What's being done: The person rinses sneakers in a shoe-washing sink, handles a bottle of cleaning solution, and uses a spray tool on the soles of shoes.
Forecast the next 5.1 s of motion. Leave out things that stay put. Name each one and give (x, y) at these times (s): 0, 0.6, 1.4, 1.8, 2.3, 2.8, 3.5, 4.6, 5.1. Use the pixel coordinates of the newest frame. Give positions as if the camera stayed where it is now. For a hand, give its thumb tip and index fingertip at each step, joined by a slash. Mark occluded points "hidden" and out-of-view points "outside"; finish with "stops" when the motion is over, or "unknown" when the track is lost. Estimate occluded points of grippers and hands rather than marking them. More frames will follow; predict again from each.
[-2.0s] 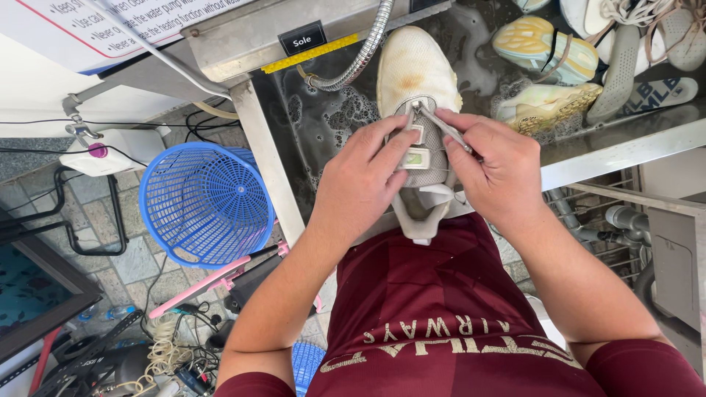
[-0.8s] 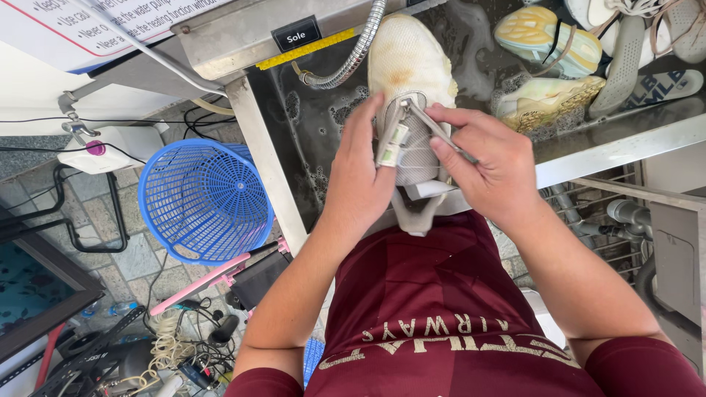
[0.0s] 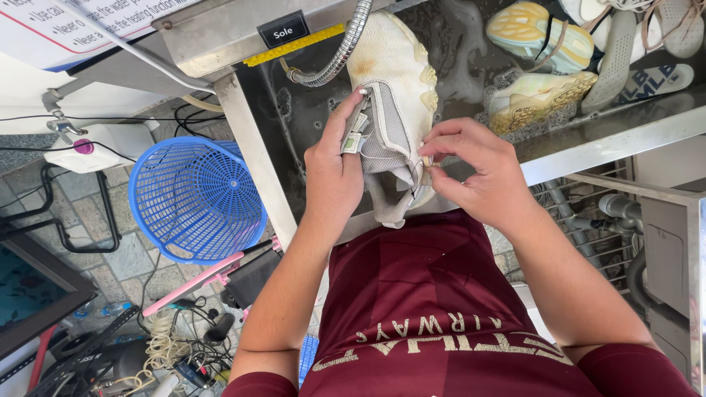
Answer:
white sneaker with yellowed sole: (392, 116) (392, 114) (390, 108) (382, 104) (380, 113) (374, 120) (364, 121) (396, 106) (401, 102)
white paper tag: (425, 188) (425, 188) (425, 188) (425, 188) (425, 188) (425, 188) (427, 167) (446, 84) (469, 123)
left hand: (347, 145)/(357, 90) (352, 145)/(360, 110) (346, 159)/(351, 99) (358, 156)/(350, 100) (349, 132)/(347, 106) (354, 128)/(351, 114) (349, 137)/(344, 112) (388, 129)/(377, 135) (389, 151)/(385, 131)
right hand: (430, 172)/(426, 148) (431, 170)/(427, 148) (414, 180)/(417, 165) (391, 157)/(407, 130) (413, 137)/(429, 146) (409, 142)/(424, 145) (446, 161)/(457, 162) (457, 146)/(429, 93) (445, 132)/(451, 80)

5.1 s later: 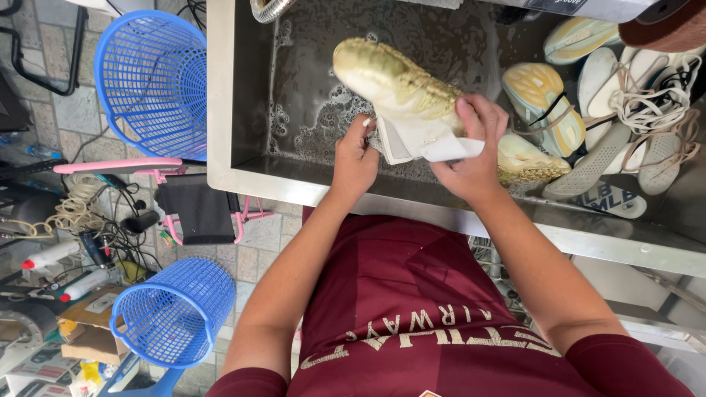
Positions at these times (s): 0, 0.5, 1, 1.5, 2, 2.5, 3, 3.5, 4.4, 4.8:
white sneaker with yellowed sole: (406, 97) (400, 90) (345, 121) (316, 112) (326, 113) (336, 101) (349, 94) (365, 87) (359, 89) (361, 96)
white paper tag: (455, 149) (466, 148) (413, 117) hidden hidden hidden hidden hidden hidden hidden
left hand: (374, 139)/(379, 118) (378, 163)/(370, 128) (297, 78)/(328, 73) (292, 74)/(317, 66) (307, 99)/(311, 44) (342, 70)/(296, 48) (312, 20)/(350, 27) (330, 3)/(352, 4) outside (342, 2)/(368, 4)
right hand: (433, 148)/(460, 99) (432, 157)/(449, 97) (393, 128)/(386, 133) unknown

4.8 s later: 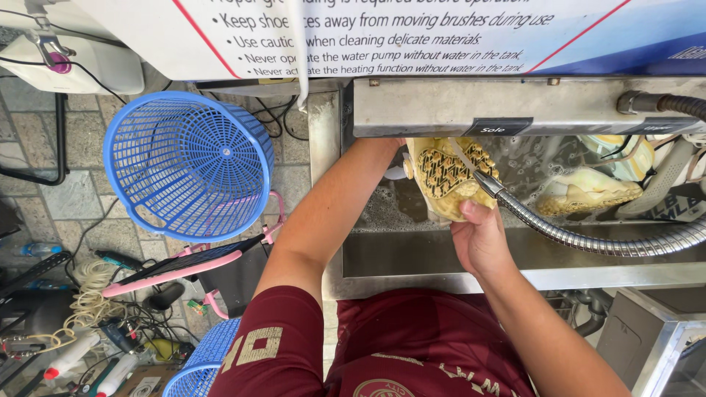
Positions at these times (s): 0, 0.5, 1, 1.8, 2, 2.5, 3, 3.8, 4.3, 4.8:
white sneaker with yellowed sole: (447, 171) (452, 168) (478, 165) (478, 133) (472, 145) (487, 142) (475, 147) (439, 168) (436, 152) (440, 163)
left hand: (393, 70)/(419, 68) (386, 62)/(415, 54) (393, 56)/(419, 50) (633, 272)/(596, 264) unknown
right hand: (467, 202)/(458, 171) (499, 162)/(461, 155) (491, 205)/(495, 162) (459, 203)/(456, 173) (455, 199)/(444, 183) (459, 196)/(451, 180) (476, 191)/(459, 177) (500, 189)/(462, 170) (482, 171)/(456, 153) (475, 168)/(451, 152)

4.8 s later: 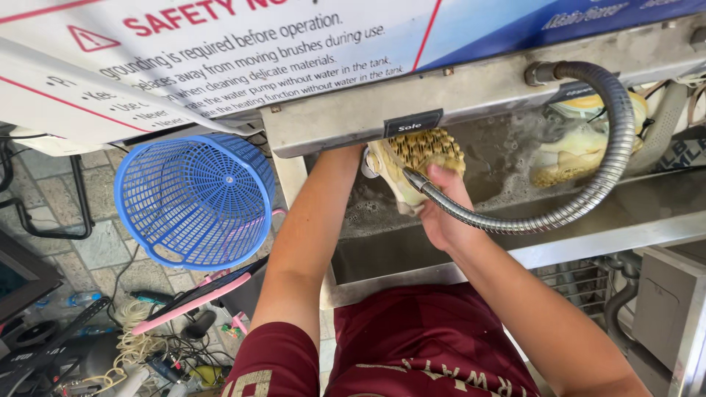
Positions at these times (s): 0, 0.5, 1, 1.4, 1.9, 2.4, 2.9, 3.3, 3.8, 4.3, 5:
white sneaker with yellowed sole: (414, 163) (419, 175) (422, 171) (428, 163) (424, 182) (408, 190) (420, 186) (421, 206) (422, 205) (412, 214) (408, 196)
left hand: (347, 75)/(367, 68) (363, 96)/(378, 90) (349, 82)/(369, 74) (353, 103)/(373, 94) (350, 110)/(372, 102) (338, 119)/(361, 115) (339, 116)/(362, 112) (339, 142)/(364, 133) (342, 158)/(369, 141) (370, 205)/(368, 158) (319, 145)/(348, 130)
right hand: (436, 166)/(415, 154) (461, 205)/(431, 176) (461, 192)/(437, 171) (486, 196)/(452, 172) (475, 226)/(446, 193) (456, 229)/(439, 180) (475, 216)/(438, 167) (482, 254)/(455, 189) (495, 247)/(462, 185) (484, 251)/(458, 197) (464, 224)/(431, 171)

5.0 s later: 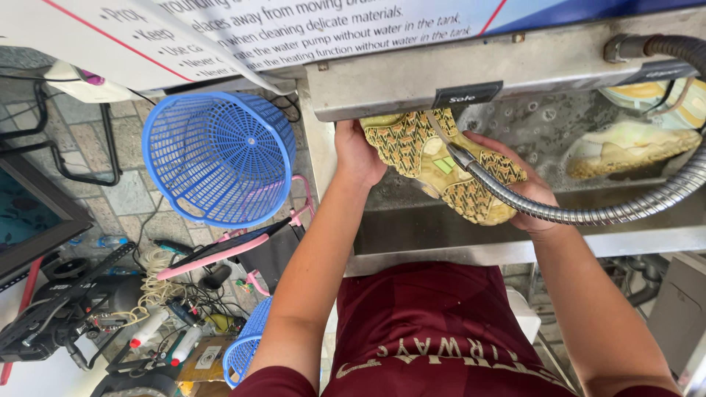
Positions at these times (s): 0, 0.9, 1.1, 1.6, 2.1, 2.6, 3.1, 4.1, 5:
white sneaker with yellowed sole: (441, 163) (443, 137) (453, 148) (468, 193) (451, 150) (424, 123) (421, 130) (438, 123) (450, 138)
left hand: (351, 103)/(382, 89) (361, 43)/(382, 33) (373, 53)/(393, 44) (384, 125)/(408, 119) (358, 78)/(389, 67) (339, 36)/(359, 24) (348, 44)/(366, 34) (357, 48)/(373, 38) (365, 71)/(379, 62)
right hand: (501, 195)/(468, 138) (468, 138)/(466, 94) (472, 164)/(474, 116) (536, 246)/(511, 191) (520, 157)/(478, 127) (444, 123)/(434, 90) (404, 127)/(413, 103) (441, 122)/(451, 123) (455, 161)/(449, 141)

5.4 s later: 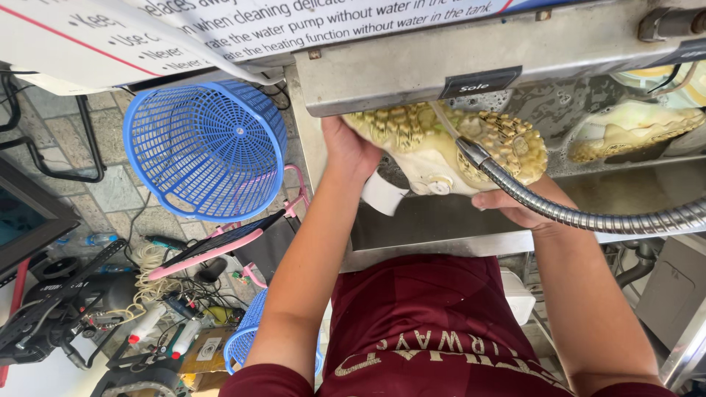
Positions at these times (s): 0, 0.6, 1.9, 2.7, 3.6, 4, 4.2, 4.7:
white sneaker with yellowed sole: (447, 149) (435, 139) (413, 141) (409, 148) (410, 138) (416, 178) (434, 191) (473, 235)
left hand: (334, 91)/(366, 74) (419, 218)/(374, 144) (417, 223)/(359, 154) (432, 235)/(413, 176) (426, 196)/(399, 159) (407, 256)/(386, 235) (390, 251)/(373, 234) (448, 252)/(441, 227)
right hand: (476, 201)/(465, 138) (486, 93)/(467, 71) (452, 66)/(423, 72) (445, 91)/(412, 83) (443, 58)/(428, 54) (442, 138)/(413, 111) (454, 180)/(447, 126) (458, 247)/(487, 177)

